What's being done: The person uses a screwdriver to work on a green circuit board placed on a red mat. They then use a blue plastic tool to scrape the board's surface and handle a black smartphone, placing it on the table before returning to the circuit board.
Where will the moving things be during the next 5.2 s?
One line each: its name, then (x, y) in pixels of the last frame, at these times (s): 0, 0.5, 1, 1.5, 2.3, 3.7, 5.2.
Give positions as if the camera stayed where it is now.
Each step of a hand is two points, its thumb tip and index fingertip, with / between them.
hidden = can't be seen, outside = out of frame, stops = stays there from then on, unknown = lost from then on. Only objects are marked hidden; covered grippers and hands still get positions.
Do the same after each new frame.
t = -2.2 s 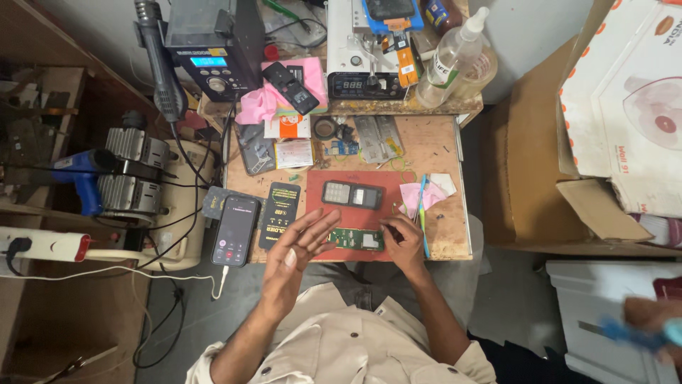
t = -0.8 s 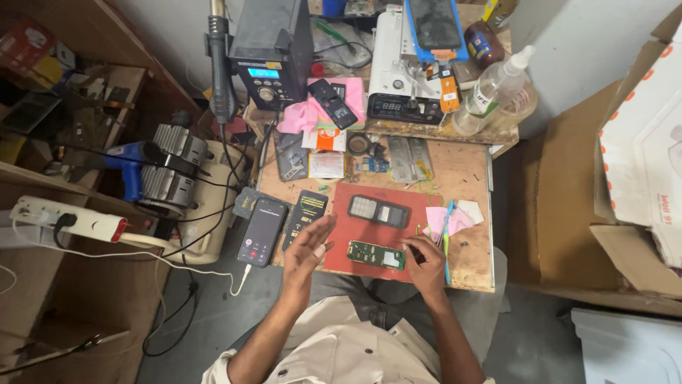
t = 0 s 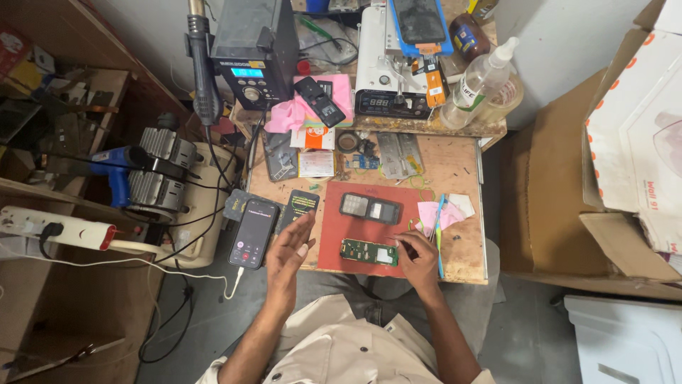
left hand: (305, 249)/(306, 217) (305, 250)/(305, 216) (227, 268)/(304, 216) (261, 236)/(326, 205) (259, 232)/(319, 202) (279, 264)/(326, 239) (240, 225)/(267, 183)

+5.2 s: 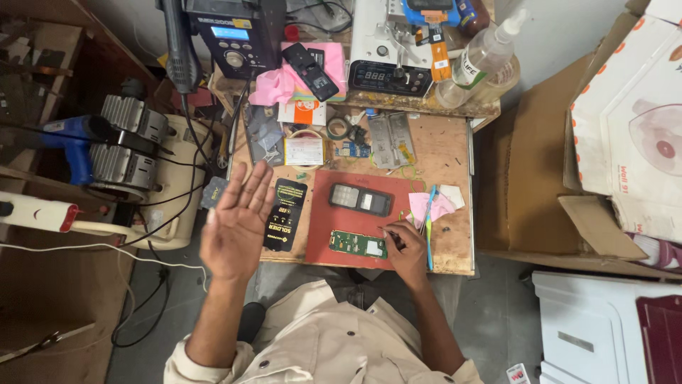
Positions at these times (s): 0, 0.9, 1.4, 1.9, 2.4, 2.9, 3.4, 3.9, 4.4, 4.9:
thin metal tweezers: (392, 234) (393, 236) (394, 230) (407, 239) (409, 239) (408, 240) (405, 239) (404, 231) (402, 238) (421, 229)
left hand: (213, 214)/(243, 165) (298, 220)/(325, 202) (297, 237)/(331, 212) (332, 242)/(337, 213) (315, 236)/(319, 202) outside outside/(405, 373) (353, 250)/(355, 215) (348, 252)/(348, 229) (337, 247)/(348, 218)
right hand: (385, 232)/(386, 228) (386, 233)/(386, 228) (389, 230)/(389, 224) (402, 237)/(402, 231) (402, 238)/(403, 233) (400, 237)/(402, 232) (397, 236)/(398, 230) (399, 228)/(398, 221) (393, 236)/(394, 231) (380, 234)/(380, 231)

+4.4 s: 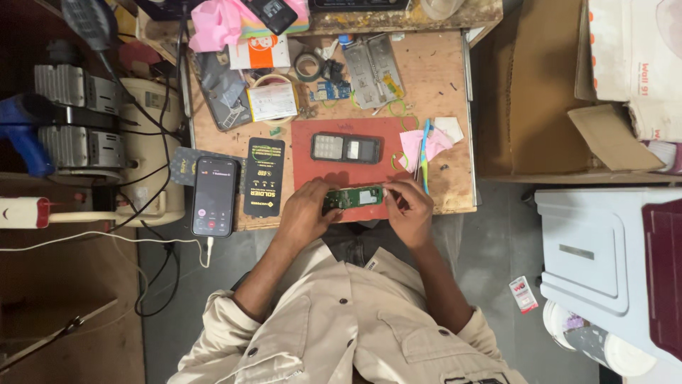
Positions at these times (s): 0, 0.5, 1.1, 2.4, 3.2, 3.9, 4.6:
green circuit board with screen: (354, 197) (345, 199) (342, 197) (343, 198) (341, 198) (344, 202) (328, 188)
thin metal tweezers: (396, 192) (417, 181) (417, 179) (416, 181) (416, 180) (414, 171) (415, 179)
left hand: (338, 215)/(335, 190) (326, 211)/(333, 179) (325, 210)/(335, 175) (326, 211)/(334, 176) (326, 211)/(334, 176) (327, 213)/(329, 191) (321, 198)/(317, 183)
right hand: (386, 191)/(387, 185) (371, 192)/(371, 188) (366, 187)/(367, 184) (365, 189)/(365, 185) (366, 190)/(365, 186) (407, 166)/(410, 162) (420, 169)/(429, 153)

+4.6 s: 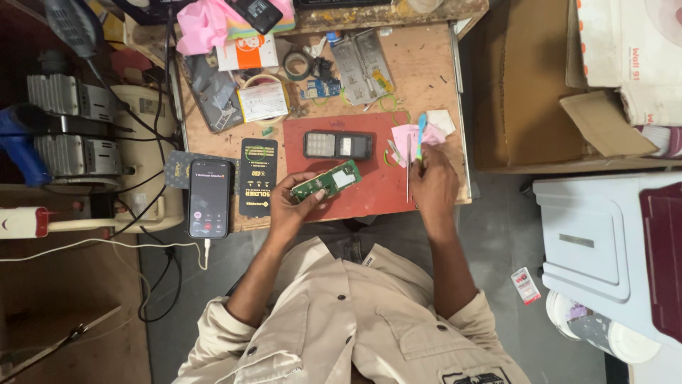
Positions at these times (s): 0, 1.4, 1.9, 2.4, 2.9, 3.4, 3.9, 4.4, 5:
green circuit board with screen: (326, 182) (326, 186) (325, 185) (325, 185) (326, 184) (325, 184) (327, 193) (343, 276) (358, 218)
blue and green toothbrush: (419, 154) (362, 196) (359, 199) (355, 205) (360, 212) (360, 206) (415, 172) (426, 163) (428, 165)
left hand: (319, 192)/(315, 178) (321, 195)/(322, 181) (319, 192)/(320, 181) (318, 192)/(320, 182) (294, 182)/(315, 179) (284, 180)/(311, 175) (318, 198)/(323, 187) (348, 277)/(358, 268) (312, 202)/(312, 184)
right hand: (418, 161)/(426, 144) (374, 204)/(360, 186) (375, 206)/(361, 189) (365, 213)/(354, 195) (366, 217)/(356, 200) (369, 215)/(360, 198) (417, 189)/(419, 168) (416, 186)/(415, 163) (366, 226)/(347, 211)

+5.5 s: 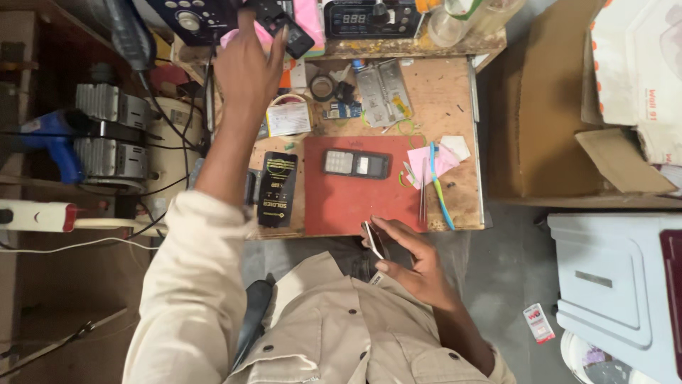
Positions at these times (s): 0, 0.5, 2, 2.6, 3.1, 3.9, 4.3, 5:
green circuit board with screen: (376, 243) (417, 237) (352, 206) (351, 204) (350, 203) (343, 192) (289, 185) (274, 198)
black phone back housing: (286, 30) (297, 0) (356, 191) hidden hidden (367, 211) (291, 186) (275, 197)
left hand: (283, 40)/(256, 23) (295, 4)/outside (346, 221)/(353, 183) (339, 203)/(349, 181) (341, 202)/(351, 184) (342, 195)/(336, 169) (302, 186)/(276, 159) (278, 208)/(280, 183)
right hand: (376, 266)/(374, 220) (432, 238)/(412, 217) (355, 228)/(345, 195) (356, 229)/(354, 195) (353, 224)/(348, 193) (357, 217)/(357, 200) (313, 214)/(311, 201) (281, 20)/(275, 13)

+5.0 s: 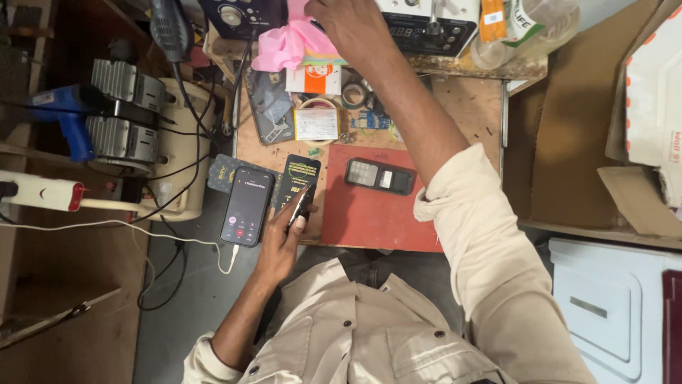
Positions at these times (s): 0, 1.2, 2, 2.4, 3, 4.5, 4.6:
green circuit board with screen: (299, 205) hidden hidden hidden hidden (371, 199) (373, 198)
black phone back housing: (306, 206) (351, 196) (358, 201) (358, 202) (351, 194) hidden hidden
small black phone battery: (318, 22) (392, 214) (363, 226) (360, 227) (351, 220) hidden hidden
left hand: (304, 216)/(306, 189) (335, 184)/(363, 182) (341, 190)/(364, 196) (341, 188)/(368, 193) (335, 184)/(360, 190) (373, 208)/(369, 203) (373, 206)/(368, 199)
right hand: (325, 20)/(320, 12) (402, 201)/(387, 178) (362, 220)/(360, 203) (358, 227)/(358, 203) (348, 236)/(353, 197) (379, 212)/(372, 205) (381, 210)/(374, 201)

